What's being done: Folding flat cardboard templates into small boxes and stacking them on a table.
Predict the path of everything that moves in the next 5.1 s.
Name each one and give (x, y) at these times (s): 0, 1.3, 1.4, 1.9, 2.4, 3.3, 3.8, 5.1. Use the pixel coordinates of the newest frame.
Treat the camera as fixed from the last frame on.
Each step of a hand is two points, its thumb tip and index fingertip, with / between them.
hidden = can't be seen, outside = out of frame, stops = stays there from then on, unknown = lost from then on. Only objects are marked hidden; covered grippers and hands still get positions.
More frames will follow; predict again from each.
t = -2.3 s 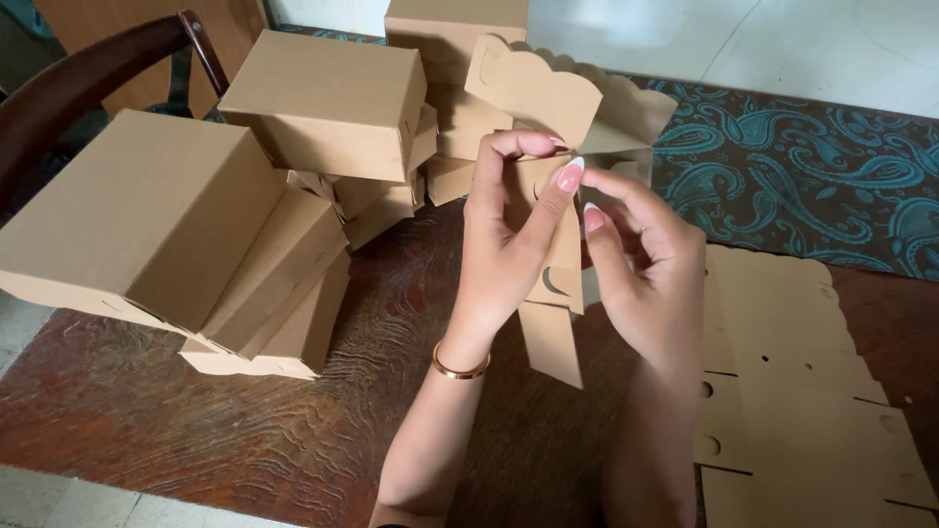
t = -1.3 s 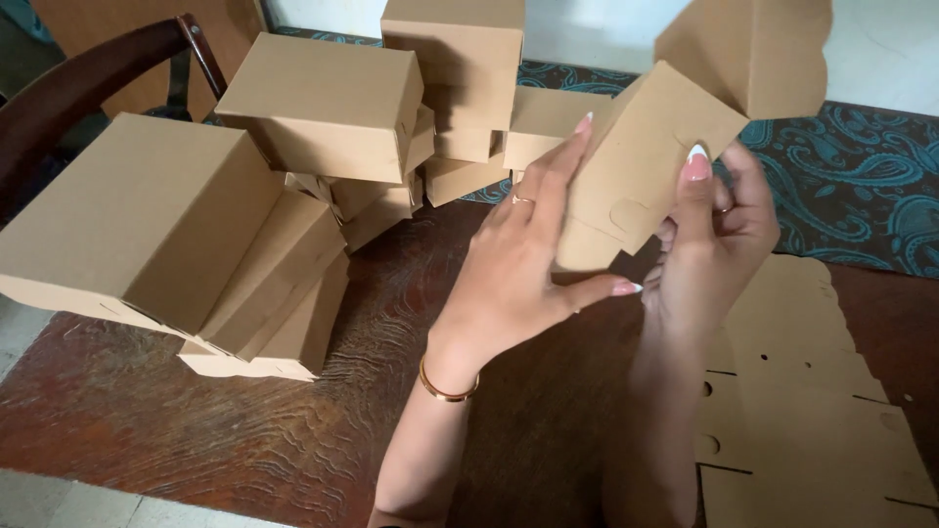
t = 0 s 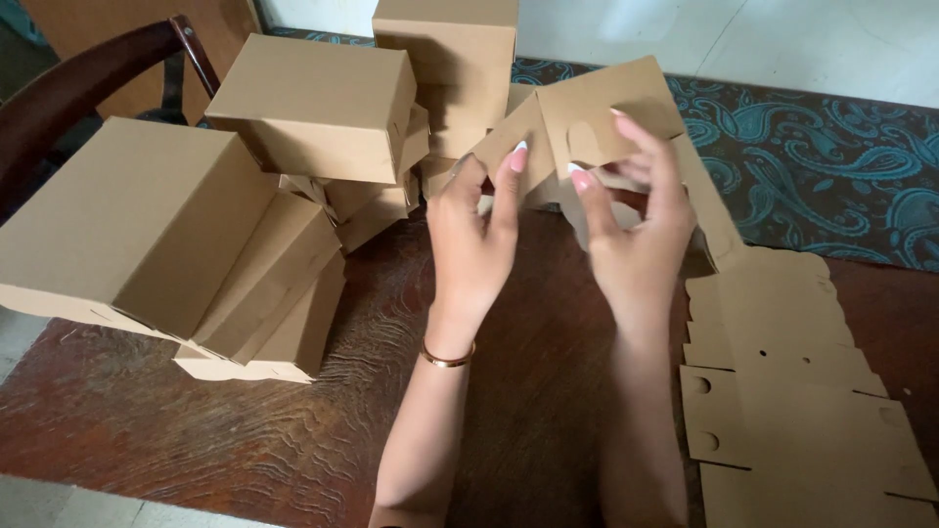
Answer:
small scalloped cardboard box: (587, 154) (544, 219) (545, 219) (543, 213) (549, 206) (612, 246) (567, 194) (573, 218)
left hand: (515, 157)/(500, 199) (547, 180)/(553, 145) (548, 181)/(554, 146) (544, 184)/(558, 147) (568, 196)/(580, 161) (547, 197)/(496, 104) (594, 224)/(555, 116) (595, 193)/(582, 160)
right hand: (576, 171)/(616, 124) (596, 169)/(590, 179) (597, 170)/(593, 181) (579, 162)/(594, 160) (578, 187)/(643, 106) (752, 155)/(720, 147) (614, 180)/(619, 134) (605, 181)/(593, 173)

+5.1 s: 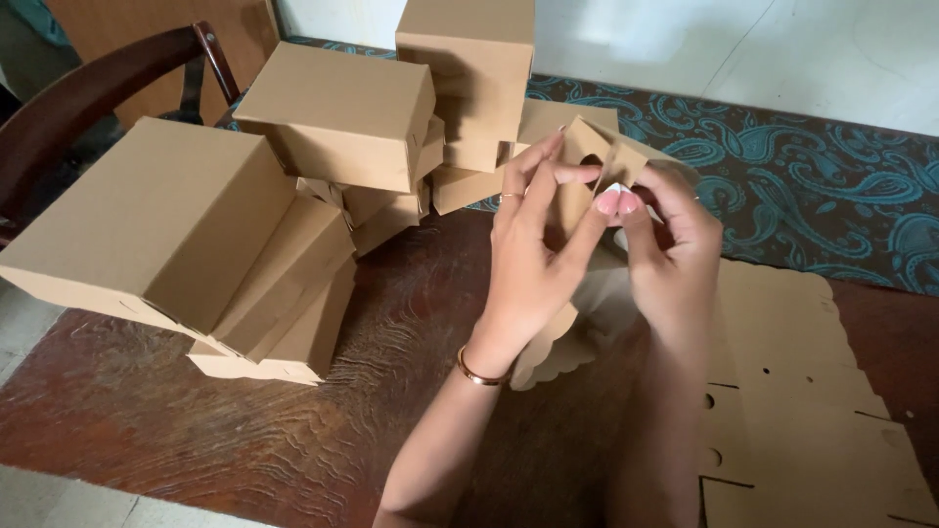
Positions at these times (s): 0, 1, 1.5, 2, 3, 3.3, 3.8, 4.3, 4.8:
small scalloped cardboard box: (590, 227) (586, 213) (573, 209) (574, 220) (634, 221) (676, 164) (640, 173) (615, 214) (588, 220)
left hand: (613, 204)/(600, 171) (589, 192)/(583, 173) (596, 197)/(545, 149) (596, 220)/(515, 108) (480, 177)/(514, 133) (373, 207)/(498, 179) (568, 229)/(508, 155) (561, 238)/(519, 171) (542, 276)/(515, 161)
right hand: (622, 192)/(609, 184) (617, 192)/(620, 173) (609, 203)/(615, 168) (601, 242)/(616, 167) (739, 222)/(730, 150) (721, 217)/(763, 144) (726, 190)/(732, 136) (691, 245)/(745, 161) (654, 302)/(717, 223)

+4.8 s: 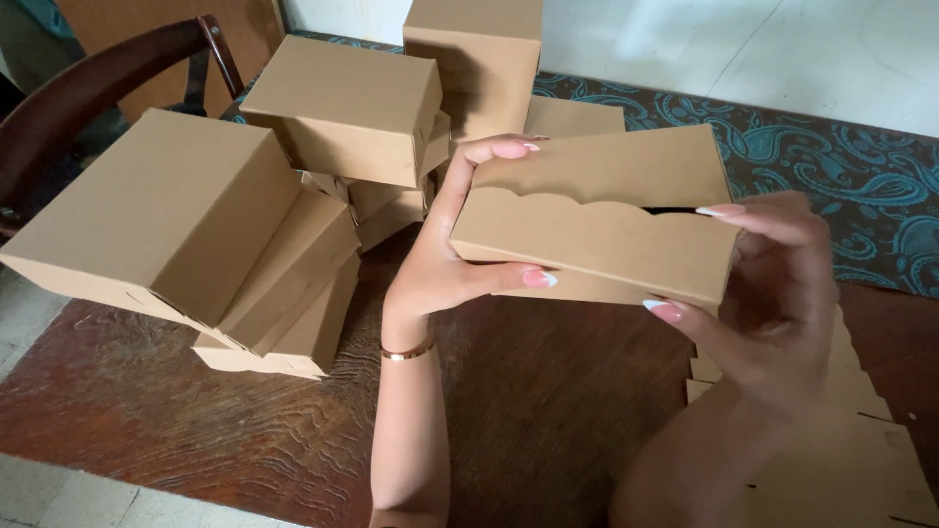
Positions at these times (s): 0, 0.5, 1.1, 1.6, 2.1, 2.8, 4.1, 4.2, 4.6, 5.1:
small scalloped cardboard box: (599, 216) (590, 213) (588, 217) (588, 227) (577, 248) (620, 137) (587, 97) stops
scalloped cardboard box template: (814, 428) (814, 428) (814, 428) (814, 428) (814, 428) (814, 428) (814, 428) (814, 428) (814, 428) (809, 379)
left hand: (552, 272)/(526, 155) (545, 271)/(511, 159) (539, 268)/(503, 179) (499, 247)/(484, 114) (536, 209)/(529, 131) (538, 250)/(523, 170) (594, 304)/(583, 211) (616, 310)/(614, 203) (531, 414)/(530, 334) (520, 407)/(518, 344)
right hand: (663, 299)/(729, 220) (646, 279)/(734, 225) (659, 267)/(701, 200) (697, 260)/(701, 140) (665, 255)/(644, 177) (676, 166)/(658, 152) (580, 221)/(565, 240) (594, 221)/(575, 237) (648, 244)/(690, 222) (699, 251)/(703, 249)

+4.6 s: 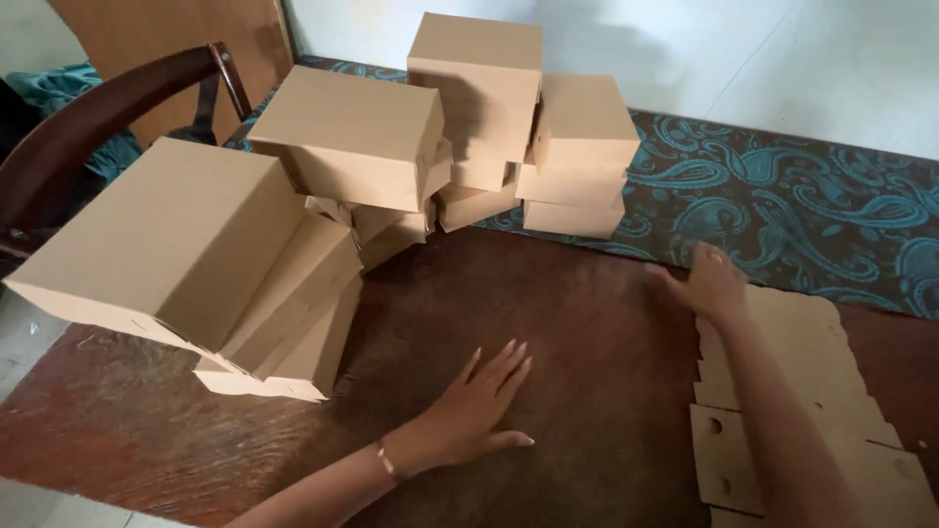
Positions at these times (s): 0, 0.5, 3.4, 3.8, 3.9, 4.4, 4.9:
scalloped cardboard box template: (814, 411) (814, 421) hidden hidden hidden (736, 376) (554, 380)
left hand: (532, 443)/(531, 360) (521, 436)/(519, 371) (673, 390)/(714, 382) (656, 400)/(703, 385) (664, 390)/(701, 369) (582, 382)/(585, 334) (504, 395)/(488, 330)
right hand: (649, 269)/(690, 247) (700, 277)/(704, 275) unknown

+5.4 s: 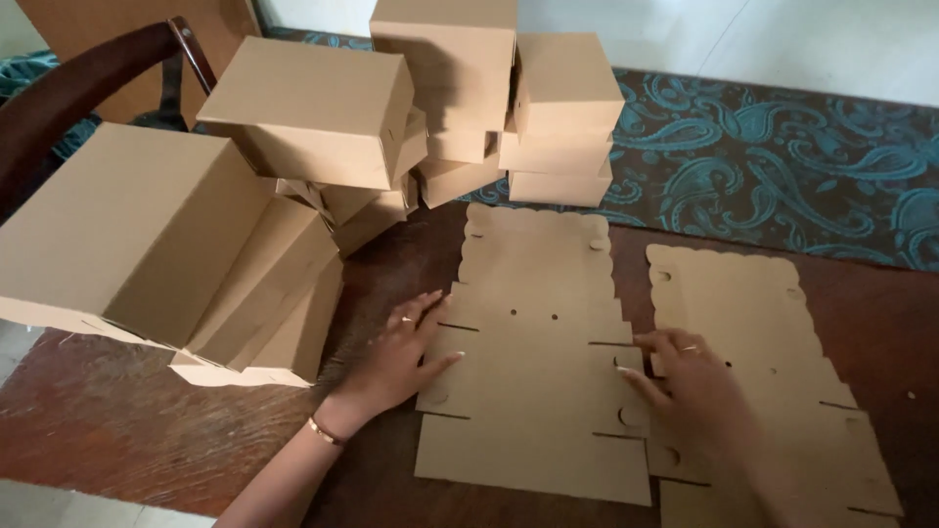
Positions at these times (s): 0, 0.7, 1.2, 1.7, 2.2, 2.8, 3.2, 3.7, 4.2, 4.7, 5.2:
scalloped cardboard box template: (534, 352) (524, 347) (547, 357) (568, 340) (547, 334) (551, 337) (547, 332) stops
left hand: (459, 355)/(448, 301) (474, 384)/(475, 325) (481, 424)/(479, 330) (482, 401)/(486, 327) (461, 344)/(464, 312) (507, 451)/(514, 376) (506, 443)/(482, 370) (501, 399)/(522, 393) (518, 442)/(535, 381) (522, 450)/(534, 393) (514, 496)/(536, 418)
right hand: (623, 374)/(640, 345) (615, 407)/(644, 388) (640, 389)/(646, 377) (629, 381)/(637, 375) (567, 435)/(568, 413) (588, 458)/(610, 415) (610, 499)/(601, 391) (581, 482)/(569, 390) (539, 485)/(539, 380) (549, 447)/(539, 381) (548, 462)/(543, 400)

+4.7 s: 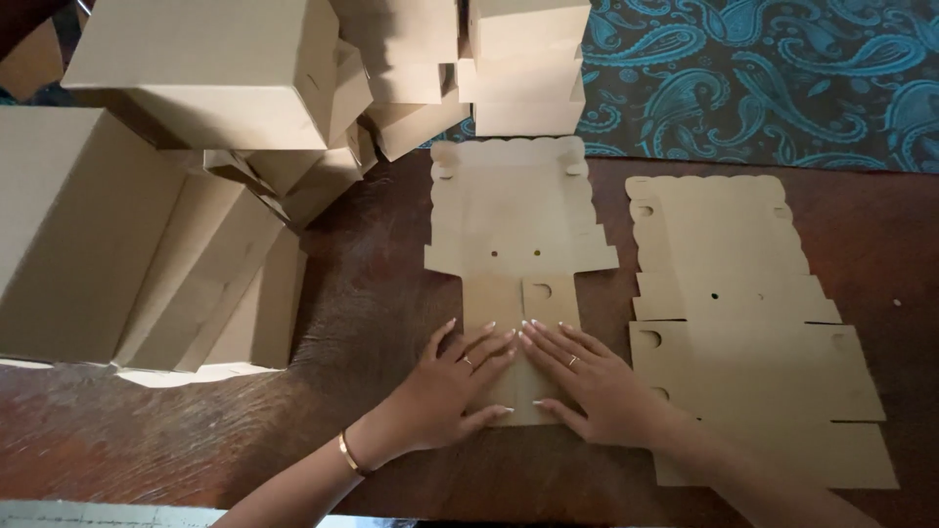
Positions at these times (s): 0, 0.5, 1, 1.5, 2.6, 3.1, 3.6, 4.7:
scalloped cardboard box template: (518, 285) (520, 283) (520, 272) (517, 277) (513, 282) (508, 288) (510, 291) (529, 303)
left hand: (508, 410)/(516, 351) (503, 456)/(520, 376) (494, 389)/(497, 364) (491, 374)/(500, 337) (492, 386)/(445, 274) (492, 419)/(495, 315) (488, 406)/(487, 315) (489, 364)/(435, 276)
right hand: (535, 403)/(520, 338) (535, 418)/(526, 358) (550, 388)/(526, 355) (559, 374)/(544, 356) (548, 360)/(593, 260) (536, 420)/(530, 317) (560, 391)/(537, 325) (560, 329)/(596, 301)

